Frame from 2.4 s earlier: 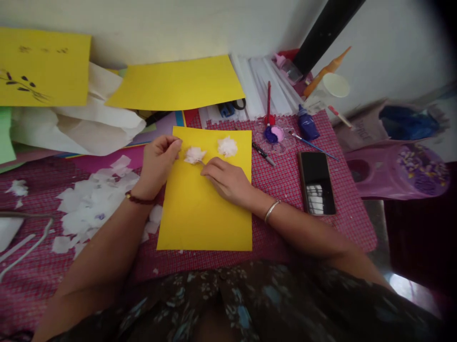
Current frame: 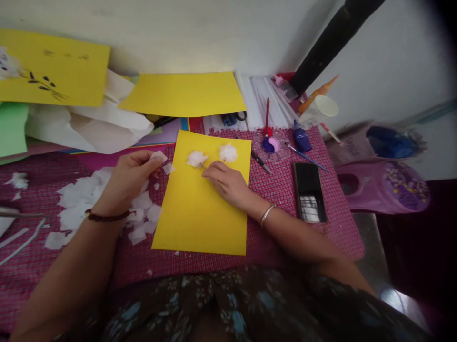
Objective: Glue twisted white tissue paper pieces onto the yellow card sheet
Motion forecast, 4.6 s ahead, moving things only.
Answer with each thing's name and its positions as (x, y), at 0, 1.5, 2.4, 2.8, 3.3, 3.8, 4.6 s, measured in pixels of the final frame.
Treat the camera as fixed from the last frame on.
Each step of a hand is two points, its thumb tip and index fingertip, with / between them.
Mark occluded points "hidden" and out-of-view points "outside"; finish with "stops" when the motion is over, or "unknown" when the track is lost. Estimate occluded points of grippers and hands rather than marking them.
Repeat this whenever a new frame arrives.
thin metal tweezers: (206, 168) (229, 169) (228, 163) (238, 163) (211, 173) (232, 170) (213, 190)
small white tissue paper piece: (159, 157) (183, 176) (199, 170) (201, 167) stops
left hand: (163, 158)/(160, 166) (187, 175)/(186, 178) (195, 173)/(191, 172) (196, 168)/(194, 170) (194, 164)/(192, 163) (189, 161)/(187, 158) (191, 161)/(187, 164)
right hand: (207, 177)/(200, 180) (210, 171)/(206, 172) (214, 161)/(208, 162) (226, 160)/(218, 163) (211, 176)/(201, 175) (220, 167)/(212, 170) (209, 183)/(201, 181)

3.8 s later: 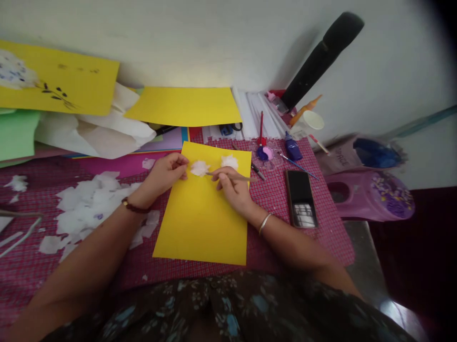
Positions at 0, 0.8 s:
thin metal tweezers: (228, 176) (211, 195)
right hand: (218, 173)/(211, 176) (207, 188)/(199, 186)

